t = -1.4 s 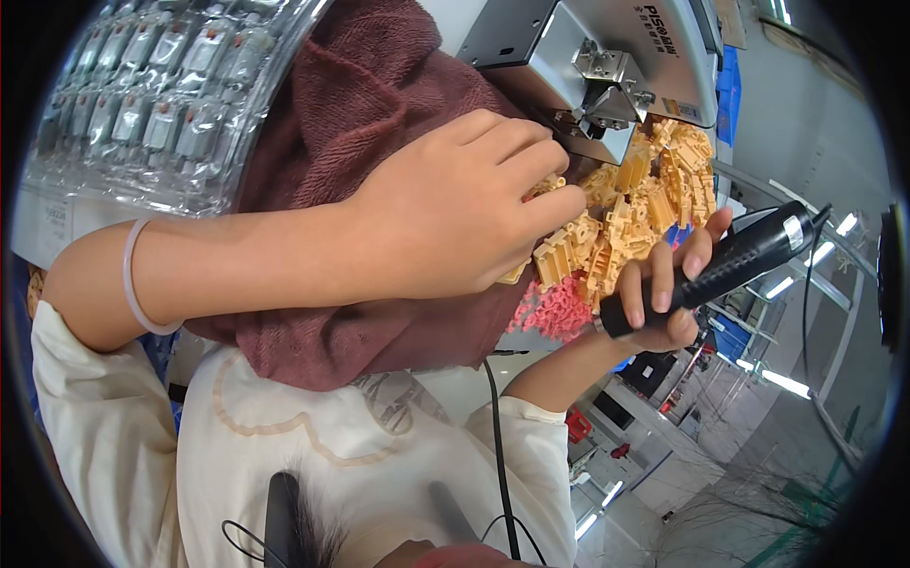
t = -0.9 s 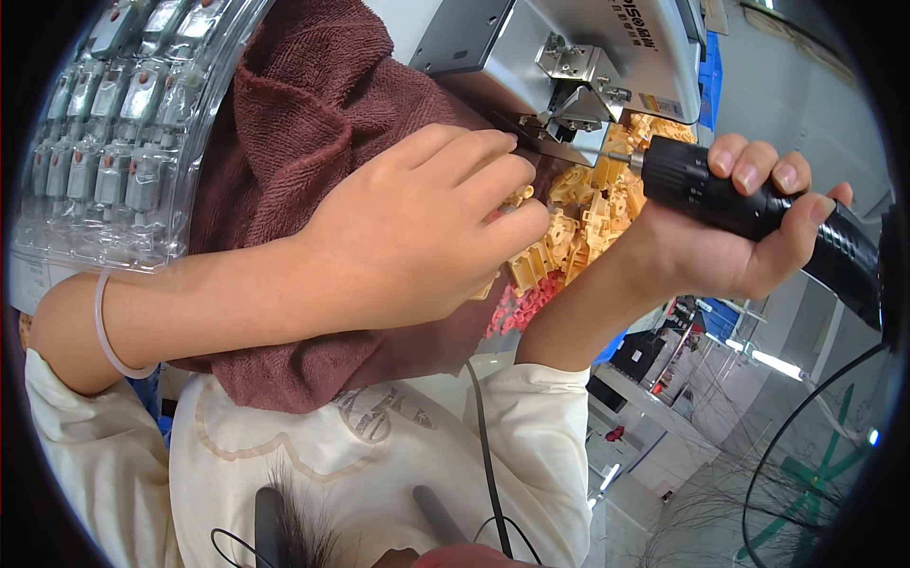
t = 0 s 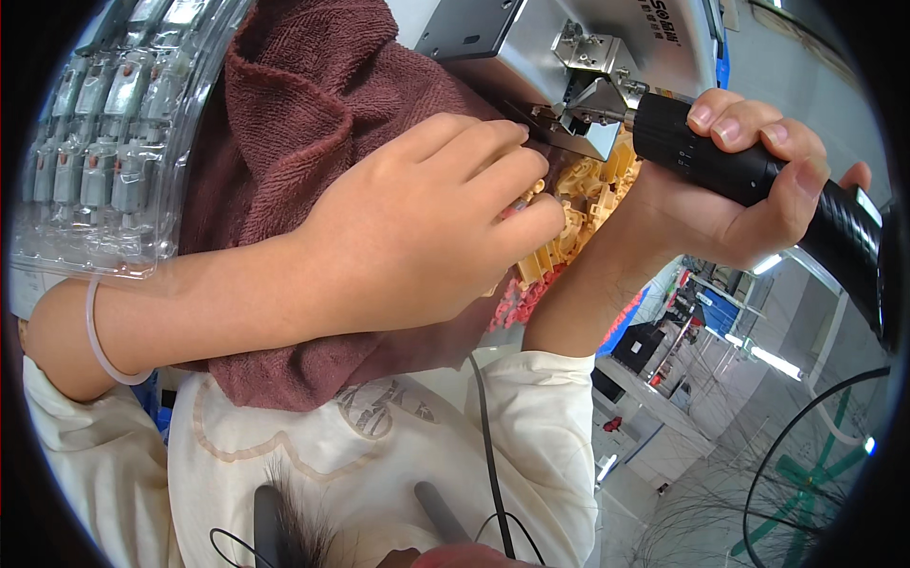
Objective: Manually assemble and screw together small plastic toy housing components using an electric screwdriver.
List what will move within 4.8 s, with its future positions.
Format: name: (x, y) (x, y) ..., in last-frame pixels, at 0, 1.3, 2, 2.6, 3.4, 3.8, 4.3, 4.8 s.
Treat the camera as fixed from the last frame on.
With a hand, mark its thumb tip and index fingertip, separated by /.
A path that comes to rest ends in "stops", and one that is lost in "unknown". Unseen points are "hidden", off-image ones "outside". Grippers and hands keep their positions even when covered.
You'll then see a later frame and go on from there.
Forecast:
black electric screwdriver: (768, 180) (769, 154) (771, 286) (720, 279) (715, 320) (707, 305) (697, 308) (731, 239)
tan plastic housing with pink cap: (523, 220) (508, 239) (500, 262) (497, 245) (504, 247) (501, 247) (498, 248) (495, 255)
left hand: (501, 237)/(530, 204) (516, 224)/(533, 201) (515, 223)/(540, 194) (514, 221)/(535, 202) (507, 223)/(543, 201) unknown
right hand: (809, 189)/(822, 145) (778, 111)/(802, 154) (803, 269)/(811, 247) (760, 280)/(748, 243) (760, 342)/(752, 284) (747, 335)/(744, 269) (737, 318)/(726, 271) (777, 247)/(811, 201)

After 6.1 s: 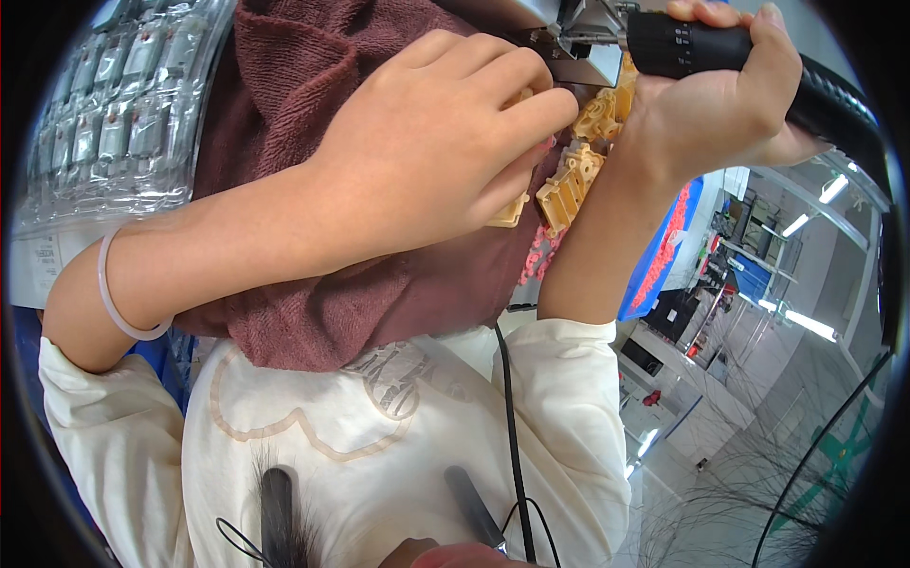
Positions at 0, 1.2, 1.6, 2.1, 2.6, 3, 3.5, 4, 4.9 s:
black electric screwdriver: (761, 62) (748, 160) (741, 164) (780, 228) (824, 131) (829, 146) (816, 262) (796, 277) (777, 222)
tan plastic housing with pink cap: (513, 177) (516, 197) (509, 194) (514, 188) (503, 177) (516, 179) stops
left hand: (521, 144)/(546, 118) (543, 153)/(560, 120) (532, 154)/(555, 122) (528, 145)/(553, 108) (516, 144)/(541, 110) (568, 126)/(584, 75) (732, 213)/(695, 178) (717, 262)/(690, 230) unknown
right hand: (772, 6)/(791, 22) (786, 137)/(811, 107) (787, 145)/(816, 123) (815, 228)/(835, 195) (847, 114)/(838, 140) (859, 135)/(845, 142) (850, 281)/(852, 242) (829, 294)/(835, 260) (789, 198)/(795, 185)

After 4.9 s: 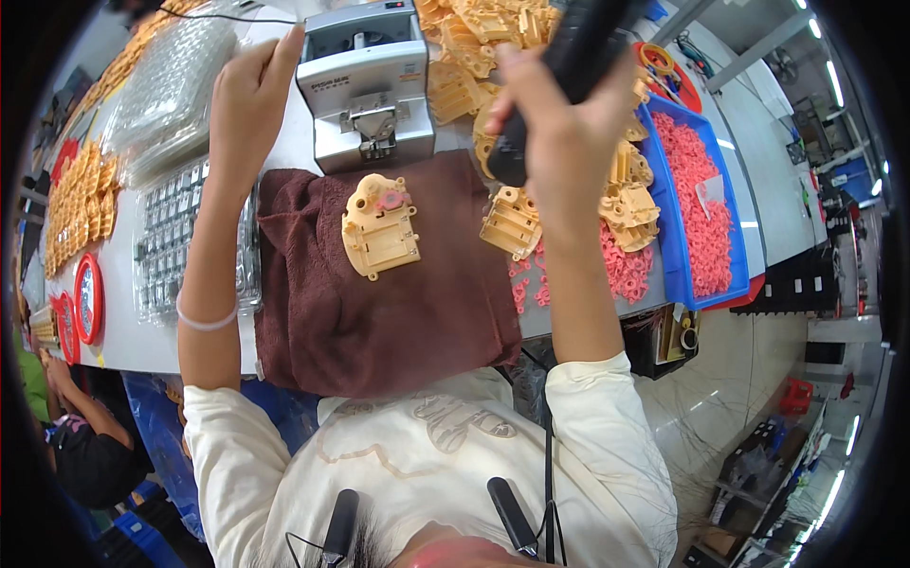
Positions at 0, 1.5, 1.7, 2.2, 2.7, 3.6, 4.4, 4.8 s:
black electric screwdriver: (572, 64) (457, 85) (426, 88) (381, 92) (376, 98) hidden (375, 126) (410, 113)
tan plastic housing with pink cap: (380, 224) (380, 224) (380, 224) (380, 224) (380, 224) (380, 224) (397, 235) (399, 236)
left hand: (301, 43)/(280, 60) outside outside outside outside (369, 220)/(351, 179) (405, 209)/(400, 186) (406, 206)/(398, 185)
right hand: (506, 51)/(553, 26) (401, 70)/(451, 18) outside (376, 5)/outside (364, 17)/outside (346, 23)/outside (329, 38)/(353, 14) unknown

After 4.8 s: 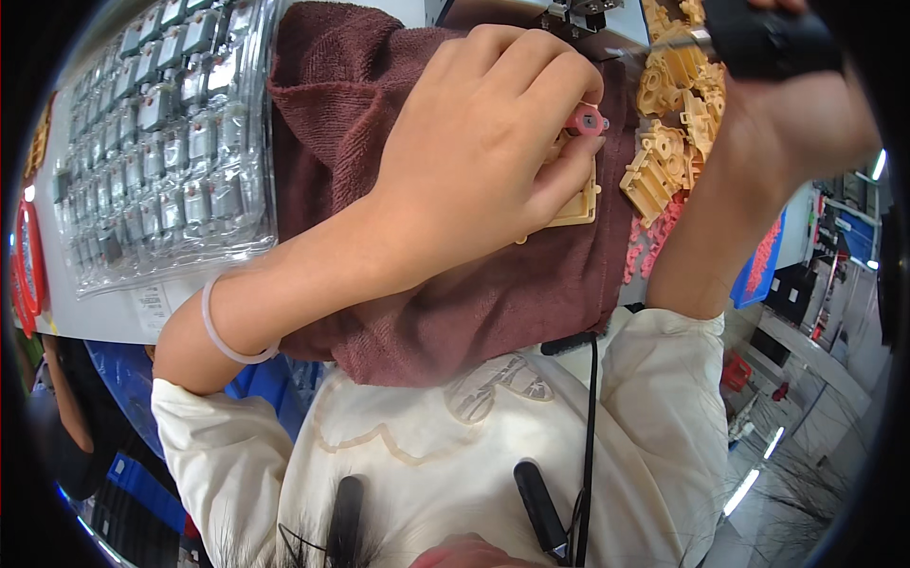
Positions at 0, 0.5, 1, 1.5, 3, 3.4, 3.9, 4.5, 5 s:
black electric screwdriver: (712, 37) (783, 88) (773, 99) (782, 106) (750, 68) (747, 59) (776, 67) (836, 296) (770, 297)
tan plastic housing with pink cap: (569, 177) (578, 183) (577, 184) (584, 184) (573, 188) (563, 184) (566, 169) (547, 234) hidden
left hand: (577, 127)/(584, 95) (582, 136)/(588, 100) (570, 137)/(583, 87) (577, 132)/(590, 79) (582, 131)/(569, 80) (588, 135)/(577, 84) (591, 129)/(585, 81) (491, 253)/(496, 45) (303, 361)/(303, 337)

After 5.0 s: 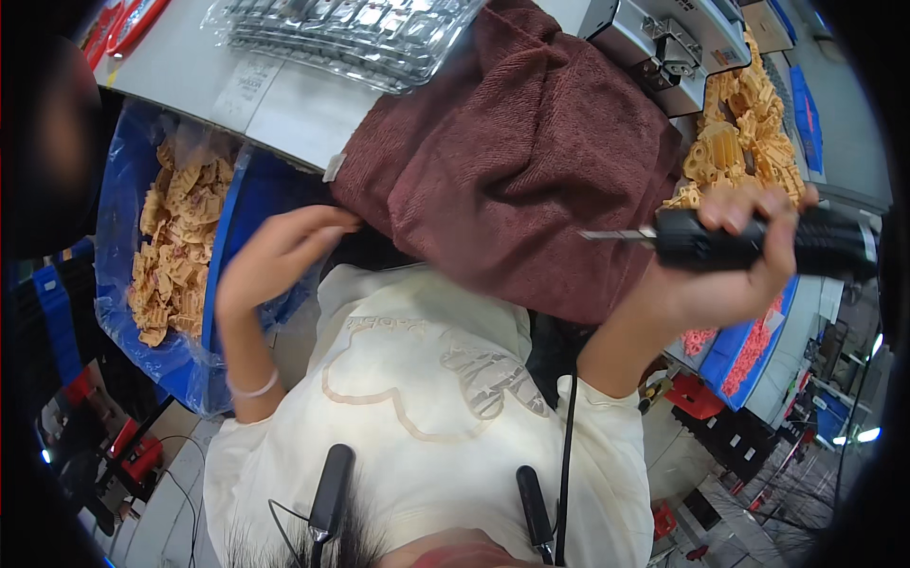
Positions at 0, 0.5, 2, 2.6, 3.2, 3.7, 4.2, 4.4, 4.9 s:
black electric screwdriver: (768, 243) (594, 146) (573, 144) (655, 194) (740, 221) (702, 198) (675, 176) stops
small silver motor: hidden hidden hidden hidden hidden hidden (267, 13) (241, 13) (263, 30)
left hand: (327, 232)/(339, 216) (394, 214)/(393, 187) (403, 206)/(386, 188) (400, 206)/(386, 190) (216, 152)/(230, 134) outside (275, 22)/(285, 2) (239, 18)/outside (259, 38)/(265, 9)
right hand: (789, 235)/(806, 187) (503, 101)/(637, 71) (502, 105)/(651, 51) (657, 155)/(736, 110) (738, 203)/(754, 182) (677, 200)/(734, 186) (638, 200)/(664, 164) (778, 201)/(784, 182) (783, 181)/(794, 177)

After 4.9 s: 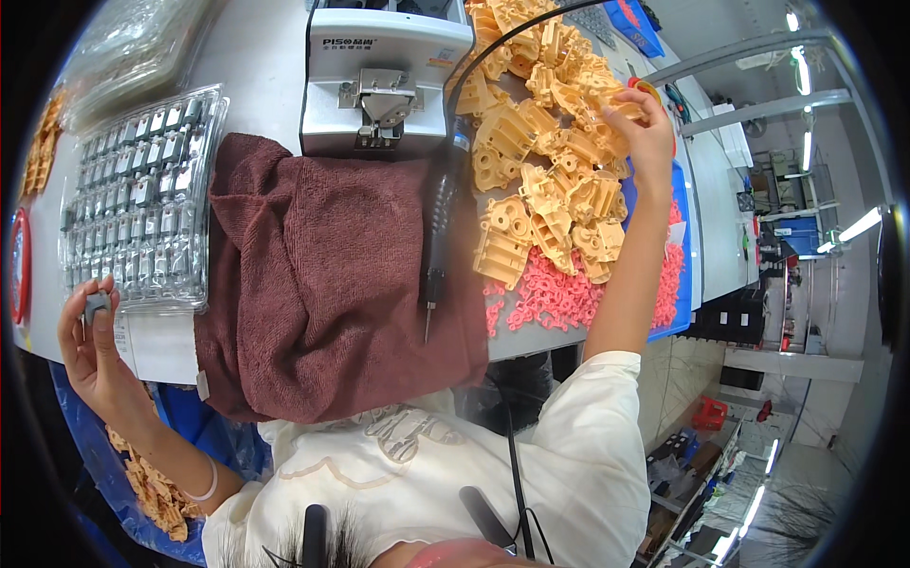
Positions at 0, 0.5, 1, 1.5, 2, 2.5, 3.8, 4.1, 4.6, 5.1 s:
tan plastic housing: (604, 106) (420, 231) (363, 281) (365, 280) (365, 280) (372, 287) (379, 284) (377, 277) (354, 234) (365, 241)
small silver motor: (97, 305) (163, 285) (294, 232) (258, 238) (343, 240) (355, 252) hidden hidden (377, 204) (383, 204)
left hand: (98, 314)/(87, 286) (160, 308)/(141, 260) (295, 243)/(296, 190) (237, 256)/(253, 194) (349, 244)/(358, 218) (371, 257)/(365, 247) (397, 303)/(370, 220) (372, 307)/(411, 210) (357, 273)/(392, 182) (367, 267)/(377, 176)
right hand: (602, 110)/(614, 95) (474, 226)/(451, 180) (401, 293)/(406, 238) (442, 296)/(445, 256) (462, 296)/(467, 260) (459, 295)/(460, 261) (458, 307)/(453, 279) (474, 305)/(470, 278) (545, 292)/(546, 270) (510, 298)/(505, 284)

